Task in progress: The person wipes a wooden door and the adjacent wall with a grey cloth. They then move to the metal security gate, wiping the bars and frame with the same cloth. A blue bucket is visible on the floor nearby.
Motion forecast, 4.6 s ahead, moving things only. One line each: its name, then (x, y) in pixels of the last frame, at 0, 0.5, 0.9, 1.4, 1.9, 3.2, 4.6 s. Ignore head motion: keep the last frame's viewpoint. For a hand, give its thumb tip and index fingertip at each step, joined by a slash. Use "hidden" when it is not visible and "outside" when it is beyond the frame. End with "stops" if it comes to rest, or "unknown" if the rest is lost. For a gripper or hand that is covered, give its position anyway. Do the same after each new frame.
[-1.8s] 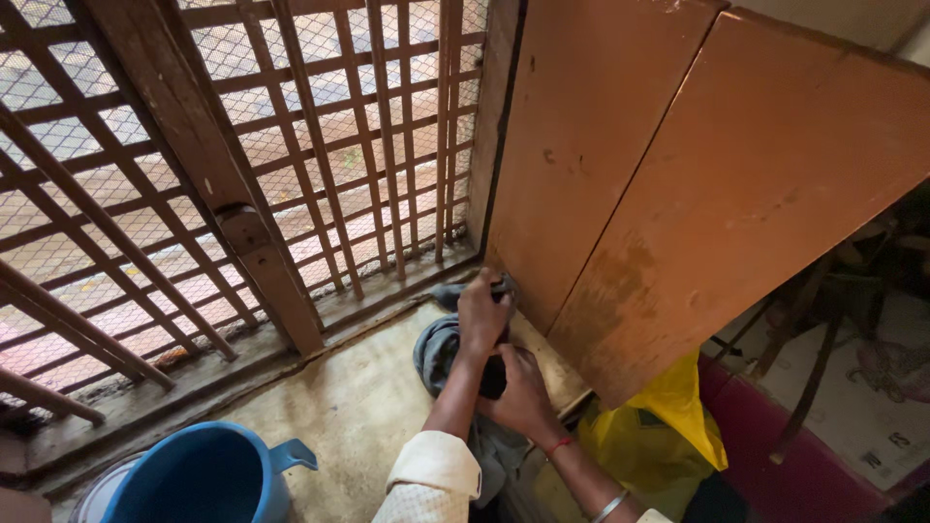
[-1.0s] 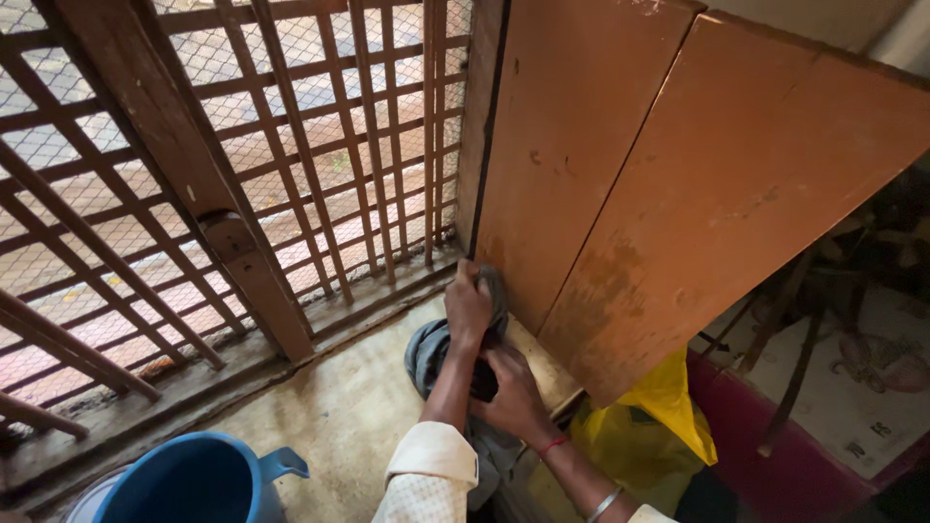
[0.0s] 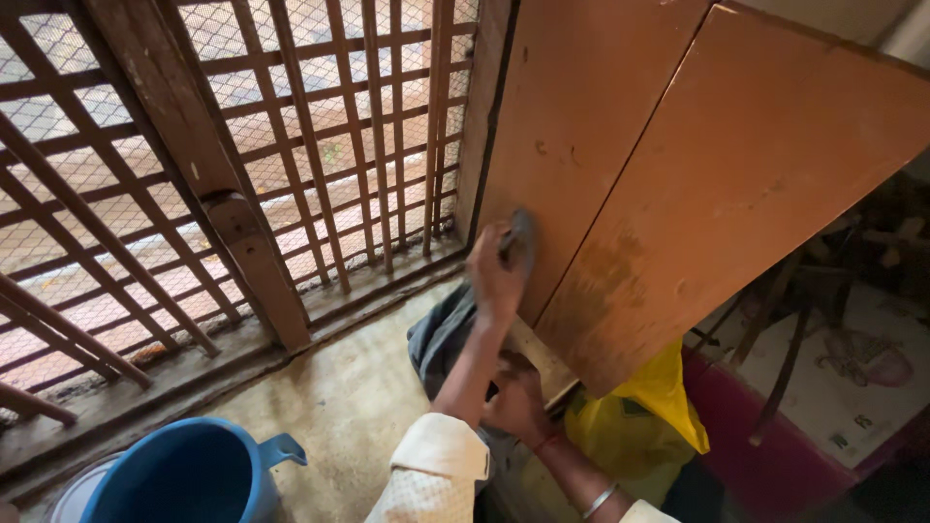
grey cloth: (446, 328) (443, 340) (456, 336) (450, 347) (464, 329) (459, 310) (490, 337)
left hand: (518, 243)/(509, 226) (496, 295)/(493, 278) (545, 256)/(537, 237) (519, 316)/(515, 303) (472, 258)/(459, 258) (492, 186)/(489, 170) (592, 240)/(589, 227)

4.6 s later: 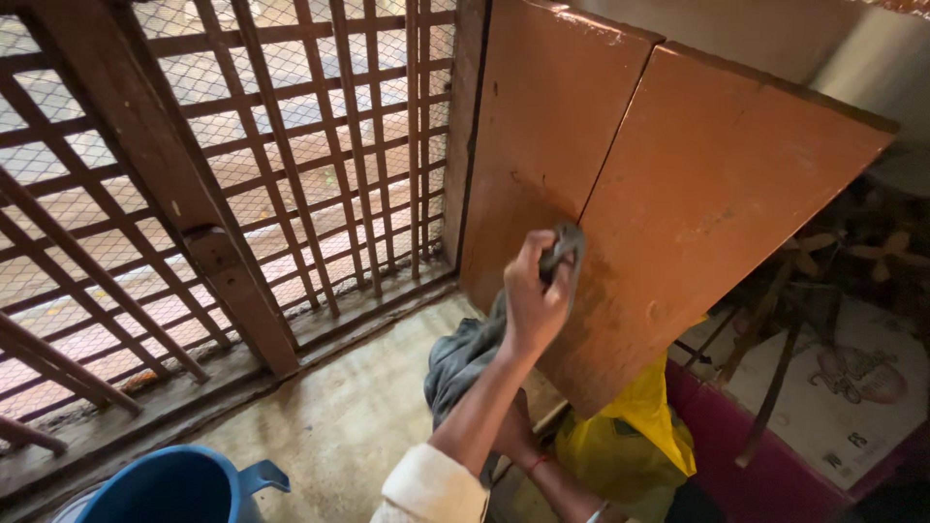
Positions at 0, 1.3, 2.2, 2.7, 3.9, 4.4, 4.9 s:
grey cloth: (468, 356) (439, 419) (437, 422) (424, 423) (433, 396) (443, 408) (437, 396)
left hand: (561, 259)/(557, 246) (413, 509)/(389, 480) (414, 502)/(386, 483) (348, 466)/(329, 451) (426, 470)/(404, 439) (436, 497)/(418, 450) (433, 496)/(415, 445)
right hand: (458, 403)/(470, 386) (431, 492)/(423, 444) (430, 497)/(428, 446) (442, 499)/(432, 464) (448, 473)/(434, 421) (455, 482)/(438, 424) (443, 479)/(433, 420)

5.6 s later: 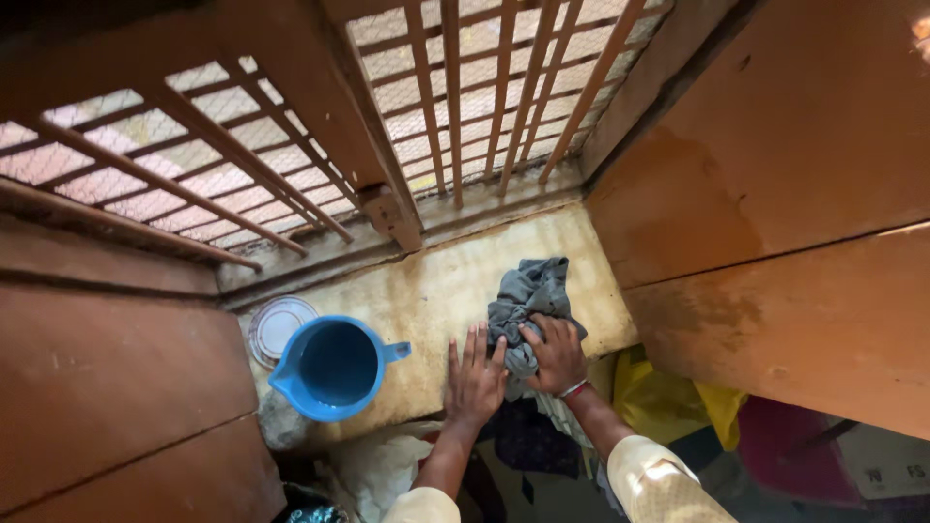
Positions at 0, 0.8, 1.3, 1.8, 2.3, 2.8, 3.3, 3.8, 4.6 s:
grey cloth: (530, 305) (524, 338) (525, 376) (537, 411) (537, 421) (581, 241) (557, 304) (601, 332) (516, 299)
left hand: (506, 372)/(502, 336) (501, 404)/(500, 370) (512, 459)/(493, 412) (498, 474)/(471, 419) (506, 468)/(454, 388) (493, 319)/(500, 289) (574, 301)/(550, 291) (602, 338)/(608, 320) (508, 338)/(516, 273)
right hand: (516, 367)/(523, 325) (534, 380)/(521, 356) (554, 379)/(552, 355) (558, 393)/(550, 362) (568, 397)/(555, 349) (657, 171)/(670, 121) (579, 302)/(576, 231) (599, 347)/(595, 317) (556, 262)/(535, 215)

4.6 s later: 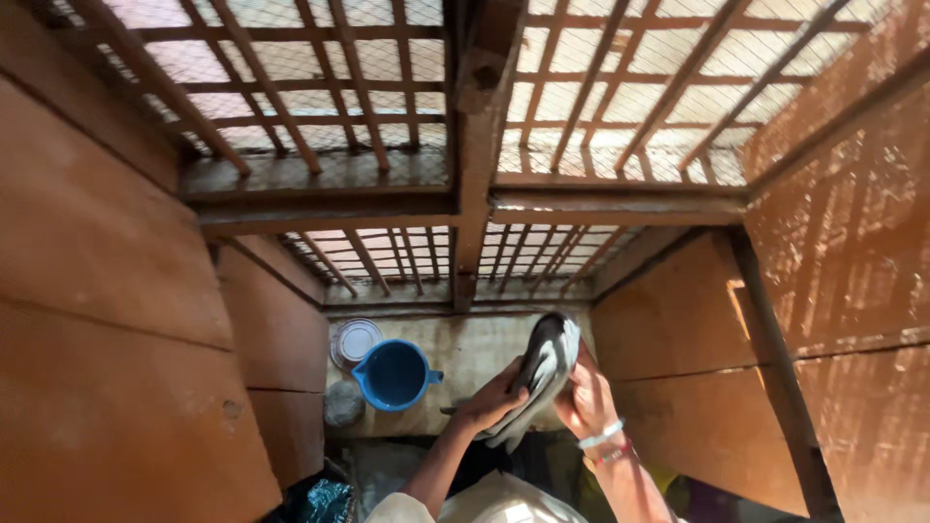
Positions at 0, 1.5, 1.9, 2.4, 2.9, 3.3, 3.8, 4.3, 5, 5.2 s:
grey cloth: (538, 375) (528, 322) (547, 335) (541, 366) (525, 376) (521, 384) (539, 407) (560, 433) (544, 420) (519, 393)
blue plastic mug: (392, 375) (392, 375) (392, 375) (392, 375) (392, 375) (403, 367) (454, 360) (532, 335) (533, 320) (524, 336)
left hand: (529, 396)/(539, 359) (536, 348)/(530, 333) (538, 374)/(533, 347) (510, 386)/(503, 366) (392, 399)/(397, 402) (390, 399)/(388, 399) (436, 392)/(433, 397) (515, 357)/(511, 366) (523, 337)/(510, 343) (510, 352)/(510, 344)
right hand: (565, 360)/(558, 329) (537, 278)/(530, 274) (569, 321)/(560, 319) (581, 357)/(574, 362) (560, 366)/(542, 366) (554, 382)/(538, 380) (578, 401)/(564, 404) (590, 443)/(577, 438) (573, 407)/(554, 404) (552, 375)/(524, 367)

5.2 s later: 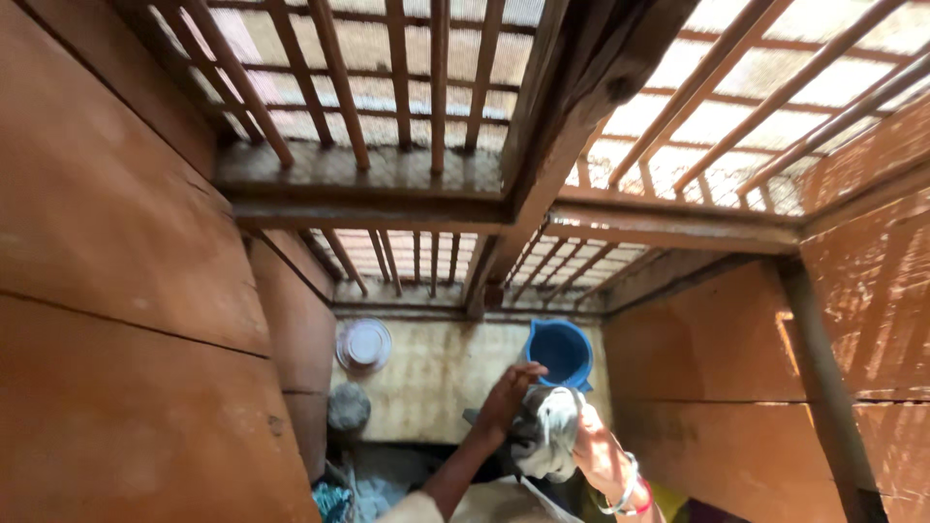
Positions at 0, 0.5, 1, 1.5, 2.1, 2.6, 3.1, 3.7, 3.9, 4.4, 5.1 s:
grey cloth: (541, 429) (506, 390) (527, 342) (745, 56) outside (635, 111) (611, 97) (530, 224) (580, 199) (548, 217) (553, 236)
left hand: (533, 383)/(530, 374) (514, 396)/(509, 356) (558, 339)/(522, 283) (744, 146)/outside outside (655, 124)/outside (571, 123)/(569, 35) (532, 215)/(512, 162) (540, 219)/(521, 164) (559, 240)/(528, 153) (571, 252)/(539, 196)
right hand: (579, 412)/(550, 401) (536, 392)/(524, 371) (526, 337)/(533, 290) unknown

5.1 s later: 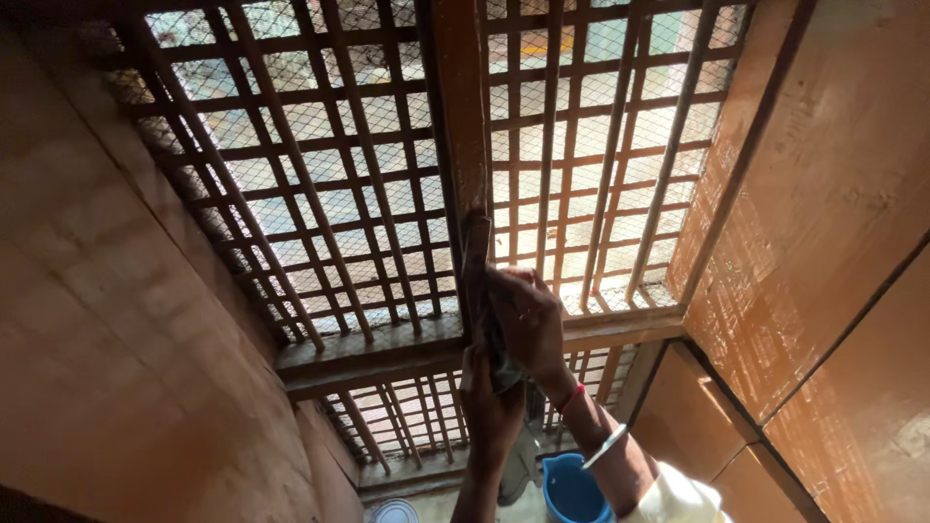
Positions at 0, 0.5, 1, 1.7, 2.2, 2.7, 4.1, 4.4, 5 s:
grey cloth: (503, 356) (505, 367) (488, 386) (485, 388) (488, 379) (494, 409) (506, 435) (493, 475) (496, 473)
left hand: (522, 366)/(490, 335) (527, 374)/(499, 346) (501, 385)/(480, 352) (504, 384)/(476, 357) (501, 389)/(478, 359) (506, 406)/(484, 380) (498, 463)/(480, 430) (479, 479)/(485, 440) (492, 478)/(488, 434)
right hand: (491, 290)/(486, 266) (494, 283)/(485, 260) (467, 307)/(458, 286) (471, 316)/(459, 294) (489, 304)/(489, 288) (478, 350)/(472, 332) (540, 370)/(550, 360) (533, 397)/(538, 366) (522, 459)/(513, 438)

